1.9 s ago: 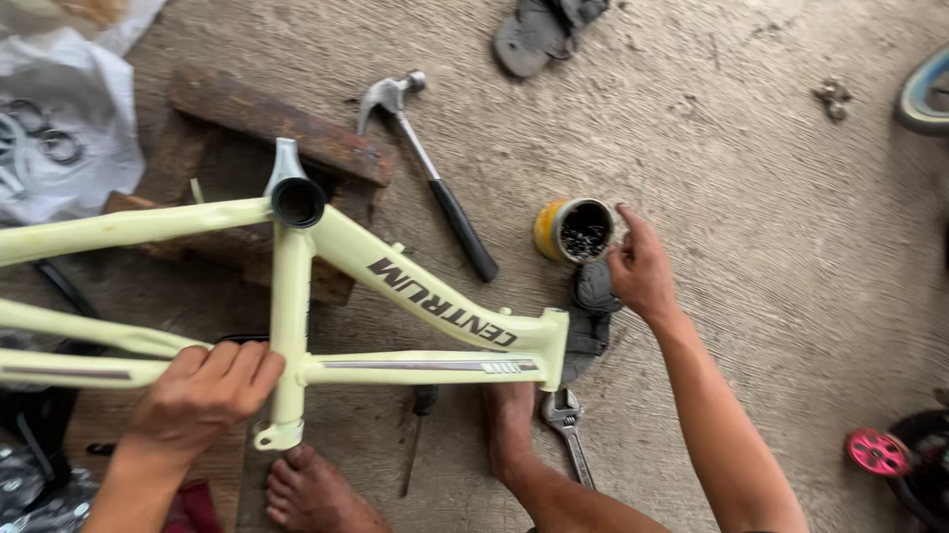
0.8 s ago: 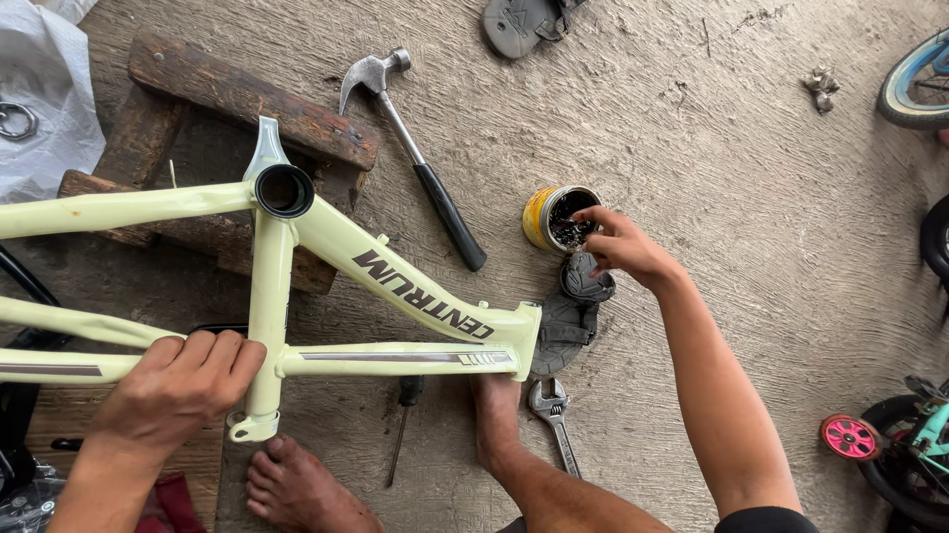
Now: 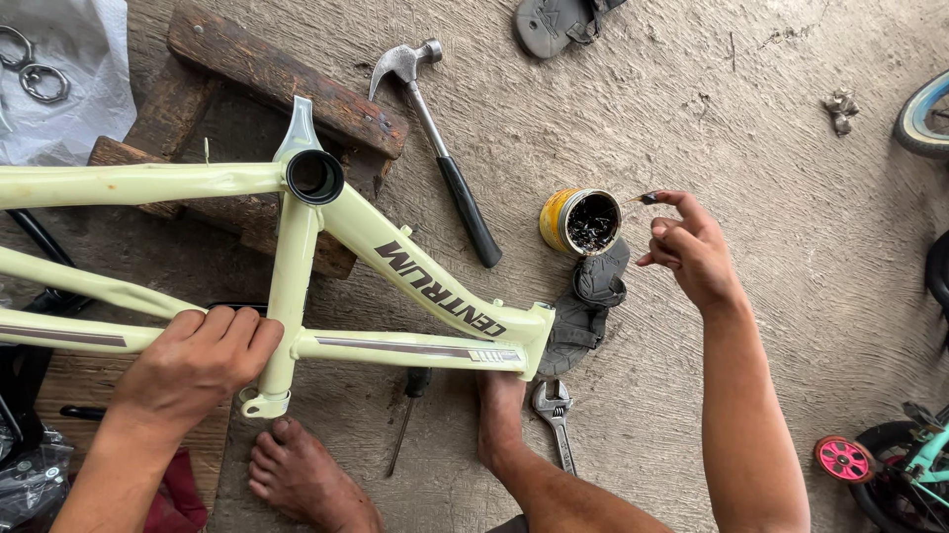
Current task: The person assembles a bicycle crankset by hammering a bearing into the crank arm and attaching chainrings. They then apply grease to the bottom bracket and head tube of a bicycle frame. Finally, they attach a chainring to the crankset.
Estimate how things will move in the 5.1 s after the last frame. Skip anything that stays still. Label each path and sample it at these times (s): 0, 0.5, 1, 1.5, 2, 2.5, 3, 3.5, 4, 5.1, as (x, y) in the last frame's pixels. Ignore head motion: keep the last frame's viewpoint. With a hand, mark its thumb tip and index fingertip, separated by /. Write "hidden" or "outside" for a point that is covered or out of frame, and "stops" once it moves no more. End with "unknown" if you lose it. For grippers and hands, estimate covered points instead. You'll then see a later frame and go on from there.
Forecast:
pale yellow-green bicycle frame: (294, 264) (296, 263) (318, 250) (330, 244) (332, 245) (332, 244) (332, 244) (332, 244) (326, 249) (326, 249)
left hand: (255, 323)/(236, 338) (254, 325)/(239, 340) (288, 317)/(278, 323) (300, 309)/(292, 313) (305, 308)/(296, 313) (305, 308)/(295, 314) (306, 309)/(295, 315) (305, 310)/(295, 313) (295, 315)/(288, 319) (296, 312)/(287, 318)
right hand: (659, 235)/(652, 198) (834, 239)/(841, 195) (522, 219)/(501, 152) (427, 182)/(384, 125) (428, 173)/(365, 138) (436, 163)/(369, 127) (433, 177)/(374, 136) (419, 191)/(381, 161) (397, 186)/(360, 171) (431, 153)/(363, 139)

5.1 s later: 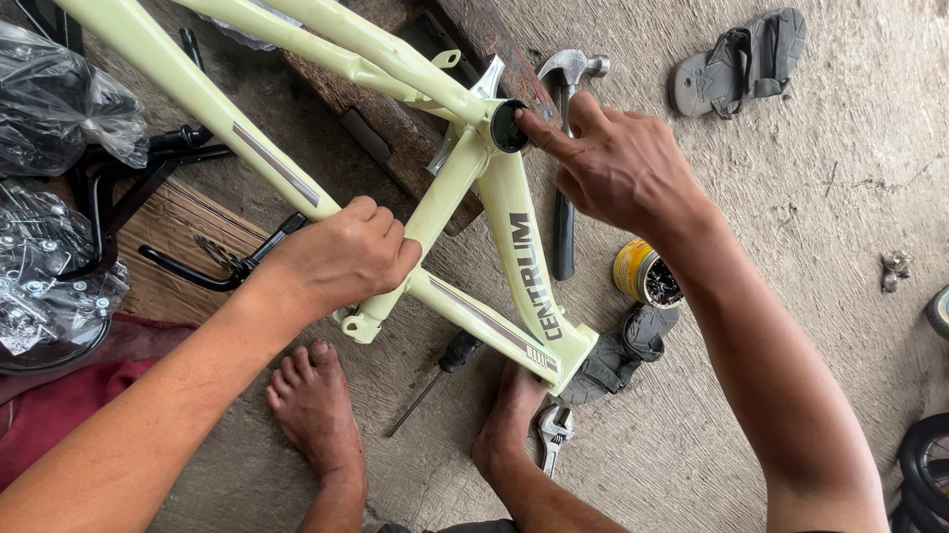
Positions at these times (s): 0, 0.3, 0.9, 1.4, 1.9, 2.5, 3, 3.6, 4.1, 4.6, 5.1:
pale yellow-green bicycle frame: (439, 201) (439, 201) (436, 202) (427, 203) (394, 209) (356, 210) (354, 211) (357, 212) (357, 211) (364, 214) (394, 210)
left hand: (385, 248)/(377, 250) (386, 248)/(376, 251) (382, 247)/(372, 250) (359, 252)/(359, 253) (327, 253)/(336, 246) (295, 250)/(303, 243) (295, 252)/(301, 243) (297, 252)/(302, 244) (292, 252)/(303, 242) (305, 252)/(311, 246) (330, 250)/(337, 245)
right hand: (571, 155)/(519, 118) (541, 183)/(522, 131) (513, 183)/(493, 125) (917, 283)/(883, 216) (684, 342)/(721, 339) (652, 313)/(666, 274) (629, 307)/(633, 267) (762, 327)/(774, 282) (759, 324)/(776, 288) (709, 316)/(714, 288) (561, 270)/(549, 202)

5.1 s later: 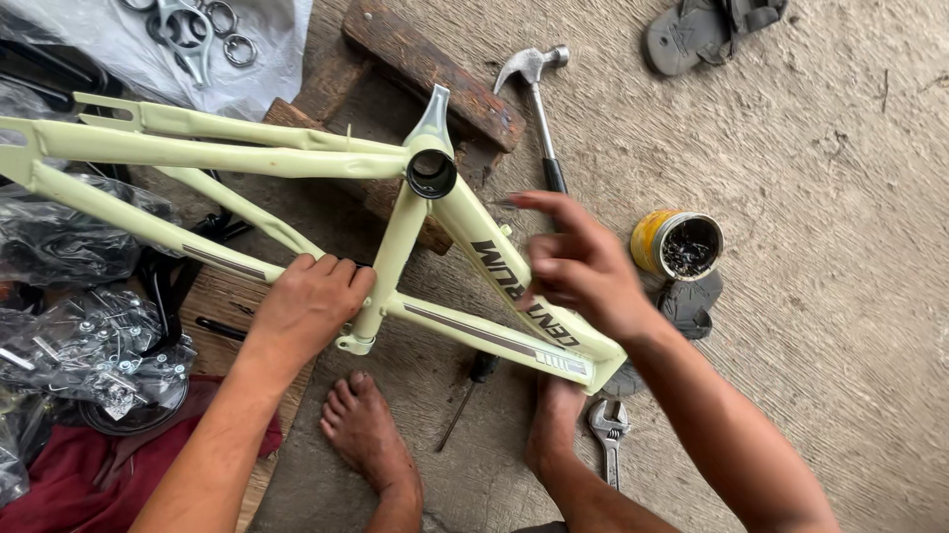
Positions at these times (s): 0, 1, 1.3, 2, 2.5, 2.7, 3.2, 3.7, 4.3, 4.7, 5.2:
pale yellow-green bicycle frame: (397, 241) (414, 238) (414, 239) (410, 241) (384, 248) (377, 248) (357, 252) (397, 246) (420, 246) (420, 284) (395, 213)
left hand: (349, 289)/(352, 284) (360, 290)/(361, 282) (359, 291)/(362, 283) (354, 291)/(358, 285) (334, 296)/(337, 294) (327, 298)/(332, 294) (344, 388)/(341, 388) (349, 289)/(347, 289) (415, 286)/(383, 294) (416, 332)/(392, 332) (421, 250)/(361, 233)
right hand: (543, 266)/(521, 203) (443, 251)/(445, 161) (436, 252)/(436, 167) (585, 230)/(566, 177) (662, 307)/(684, 265) (646, 313)/(668, 274) (671, 326)/(675, 311) (709, 414)/(762, 396) (699, 429)/(736, 423) (654, 439)/(678, 415) (655, 424)/(680, 417)

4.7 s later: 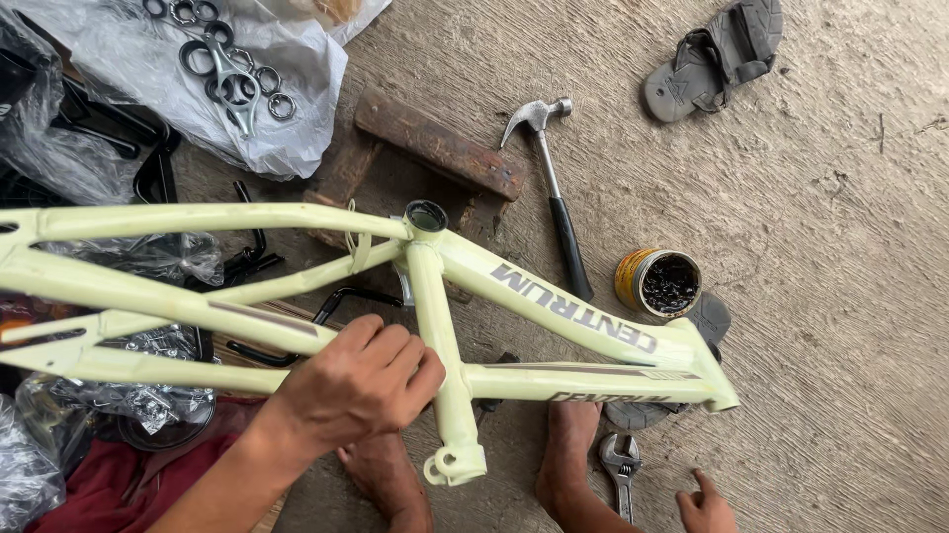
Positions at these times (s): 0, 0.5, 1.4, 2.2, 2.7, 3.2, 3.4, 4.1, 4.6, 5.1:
pale yellow-green bicycle frame: (432, 311) (410, 246) (311, 253) (413, 189) (444, 189) (444, 184) (449, 184) (490, 193) (423, 180) (411, 156)
left hand: (427, 356)/(404, 355) (432, 279)/(379, 263) (302, 286)/(291, 270) (431, 192)/(390, 199) (465, 219)/(411, 192) (436, 263)/(380, 205) (395, 307)/(342, 228) (519, 367)/(506, 308) (337, 294)/(330, 244) (285, 267)/(262, 202)
right hand: (671, 480)/(696, 455) (672, 464)/(698, 457) (565, 437)/(590, 412) (557, 430)/(578, 410) (560, 432)/(578, 415) (574, 439)/(589, 424) (626, 467)/(639, 452) (654, 453)/(682, 440) stops

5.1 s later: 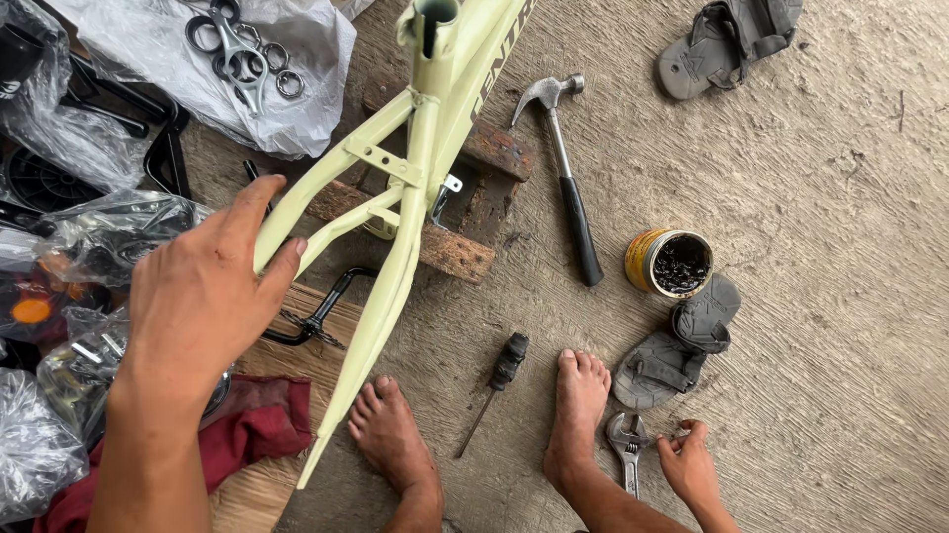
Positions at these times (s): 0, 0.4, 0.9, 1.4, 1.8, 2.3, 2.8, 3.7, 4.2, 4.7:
pale yellow-green bicycle frame: (423, 133) (448, 135) (458, 127) (471, 136) (430, 112) (428, 111) (450, 134) (439, 122) (405, 108) (403, 106)
left hand: (299, 245)/(274, 180) (298, 293)/(258, 220) (306, 323)/(274, 246) (326, 362)/(315, 276) (216, 285)/(186, 232) (200, 250)/(167, 204) (233, 294)/(196, 242) (191, 278)/(180, 234) (136, 240)/(131, 213) (139, 238)/(127, 209)
right hand: (659, 433)/(687, 423) (659, 433)/(687, 424) (658, 431)/(686, 422) (658, 432)/(687, 423) (657, 430)/(688, 422) (634, 413)/(662, 404) (579, 377)/(593, 370) (577, 374)/(580, 369) (573, 372)/(587, 366) (574, 370)/(584, 361)

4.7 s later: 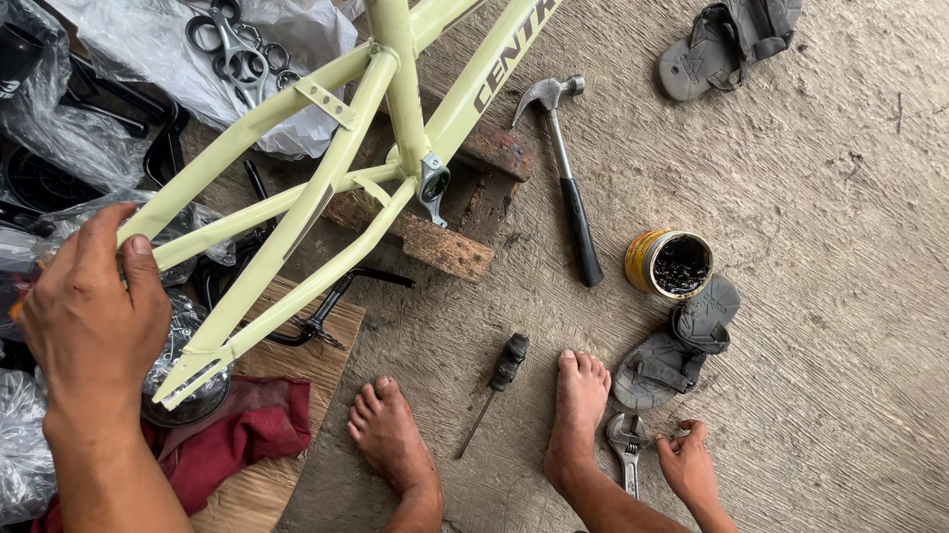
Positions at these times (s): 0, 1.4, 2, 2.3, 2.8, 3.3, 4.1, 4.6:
pale yellow-green bicycle frame: (403, 107) (445, 141) (498, 167) (504, 175) (510, 189) stops
dark red cloth: (208, 449) (208, 449) (208, 449) (208, 449) (208, 449) (208, 449) outside (233, 419)
left hand: (139, 238)/(127, 209) (246, 304)/(231, 278) (476, 449)/(477, 421) (479, 442)/(485, 429) (357, 370)/(312, 333) (348, 429)/(318, 406) (271, 433)/(218, 413) (605, 356)/(596, 324)
right hand: (574, 371)/(584, 362) (651, 442)/(676, 431) (653, 440)/(678, 430) (652, 440)/(678, 430) (670, 409)/(711, 391) (663, 402)/(702, 372) (572, 339)/(550, 288) unknown

